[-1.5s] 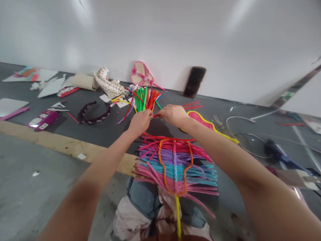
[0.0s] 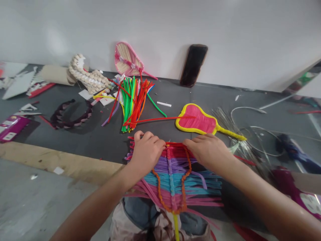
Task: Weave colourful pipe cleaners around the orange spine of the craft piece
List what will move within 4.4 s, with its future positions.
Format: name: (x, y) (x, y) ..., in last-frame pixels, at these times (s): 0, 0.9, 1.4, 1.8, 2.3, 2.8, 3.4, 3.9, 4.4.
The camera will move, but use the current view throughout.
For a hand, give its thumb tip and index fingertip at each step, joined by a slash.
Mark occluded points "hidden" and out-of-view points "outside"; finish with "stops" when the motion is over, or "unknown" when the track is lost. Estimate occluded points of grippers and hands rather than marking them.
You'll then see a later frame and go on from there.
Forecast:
red pipe cleaner: (178, 143) (172, 142) (171, 142) (172, 142) (175, 142) (175, 142) (172, 141) (169, 141) (167, 141)
right hand: (191, 147)/(187, 147) (182, 145)/(180, 148) (181, 145)/(178, 147) (180, 144)/(178, 147) (187, 143)/(186, 146) (188, 143)/(187, 146) (184, 144)/(180, 146) (179, 144)/(177, 145) (177, 143)/(176, 146)

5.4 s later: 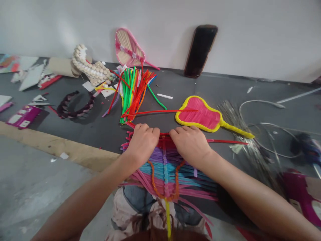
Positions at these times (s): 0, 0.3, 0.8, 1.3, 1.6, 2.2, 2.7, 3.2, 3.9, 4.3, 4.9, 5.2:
left hand: (157, 134)/(155, 138) (155, 135)/(153, 139) (155, 133)/(153, 139) (152, 134)/(153, 137) (154, 137)/(153, 138) (144, 133)/(147, 137) (122, 138)/(123, 138) (142, 144)/(145, 134) (155, 138)/(163, 135) (159, 135)/(163, 135) (162, 130)/(163, 130) (160, 129)/(161, 128)
right hand: (176, 137)/(174, 139) (178, 137)/(176, 139) (176, 137)/(175, 140) (180, 136)/(179, 138) (180, 136)/(179, 139) (167, 158)/(161, 149) (170, 157)/(160, 148) (193, 139)/(189, 140) (184, 136)/(179, 136) (177, 132)/(172, 134) (172, 130)/(167, 131) (174, 130)/(168, 132)

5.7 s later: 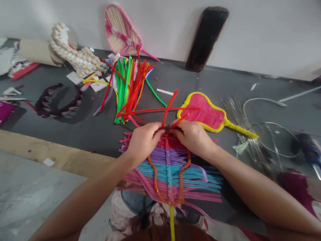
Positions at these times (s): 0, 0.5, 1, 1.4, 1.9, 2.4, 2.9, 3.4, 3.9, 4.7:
red pipe cleaner: (167, 128) (166, 126) (167, 126) (166, 130) (172, 132) (168, 130) (169, 130) (167, 132) (167, 132) (173, 123)
left hand: (162, 131)/(164, 128) (163, 131)/(167, 129) (168, 124)/(165, 132) (156, 123)/(154, 131) (169, 135)/(177, 131) (160, 131)/(167, 133) (160, 132)/(165, 133) (161, 135)/(164, 133) (161, 133)/(163, 133) (168, 128)/(165, 131)
right hand: (173, 129)/(169, 129) (173, 126)/(167, 129) (176, 126)/(170, 129) (178, 132)/(169, 132) (178, 135)/(172, 134) (182, 137)/(175, 136) (198, 128)/(188, 122) (178, 143)/(171, 131) (177, 141)/(170, 132) (184, 122)/(181, 128)

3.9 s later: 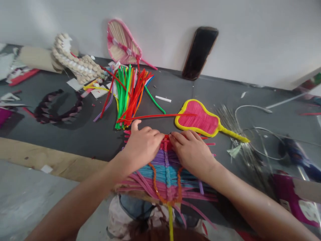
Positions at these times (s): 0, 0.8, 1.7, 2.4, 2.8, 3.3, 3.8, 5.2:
multicoloured woven pipe cleaner fan with orange frame and yellow handle: (168, 170) (174, 175) (167, 185) (169, 181) (172, 176) (177, 180) (171, 192) (169, 186)
red pipe cleaner: (167, 137) (174, 130) (171, 147) (171, 143) (180, 141) (185, 145) (178, 154) (179, 152)
left hand: (161, 138)/(162, 138) (168, 134)/(165, 137) (164, 155)/(168, 151) (168, 154)/(170, 148) (177, 145)/(172, 144) (177, 147)/(181, 141) (169, 156)/(175, 152) (175, 150)/(169, 150)
right hand: (176, 146)/(169, 136) (183, 128)/(180, 134) (179, 152)/(179, 153) (178, 145)/(176, 149) (191, 143)/(185, 146) (204, 149)/(192, 147) (198, 156)/(189, 152) (206, 157)/(198, 156)

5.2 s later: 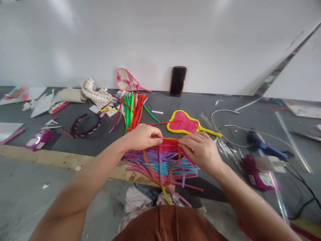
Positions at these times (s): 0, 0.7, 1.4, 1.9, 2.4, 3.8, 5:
left hand: (163, 141)/(160, 143) (166, 138)/(160, 143) (165, 137)/(162, 142) (165, 138)/(161, 144) (164, 139)/(159, 146) (166, 142)/(164, 144) (148, 146)/(152, 141)
right hand: (180, 143)/(178, 143) (182, 143)/(180, 144) (180, 141)/(177, 137) (176, 140)/(173, 143) (176, 118)/(173, 120) (175, 145)/(171, 144) (175, 137)/(172, 141)

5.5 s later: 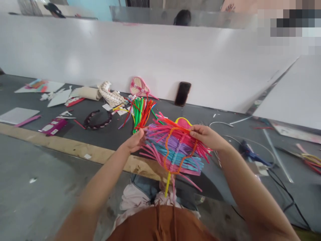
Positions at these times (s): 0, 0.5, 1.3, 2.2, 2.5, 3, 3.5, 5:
multicoloured woven pipe cleaner fan with orange frame and yellow handle: (175, 149) (182, 138) (163, 149) (163, 156) stops
red pipe cleaner: (180, 128) (195, 118) (172, 127) (165, 137) stops
left hand: (143, 124)/(154, 129) (137, 139)/(149, 138) (155, 164)/(154, 157) (159, 180)/(159, 176) (155, 158)/(159, 156) (169, 152)/(166, 138) (168, 152)/(166, 138) (165, 135)/(164, 139)
right hand: (188, 134)/(189, 136) (202, 129)/(201, 130) unknown

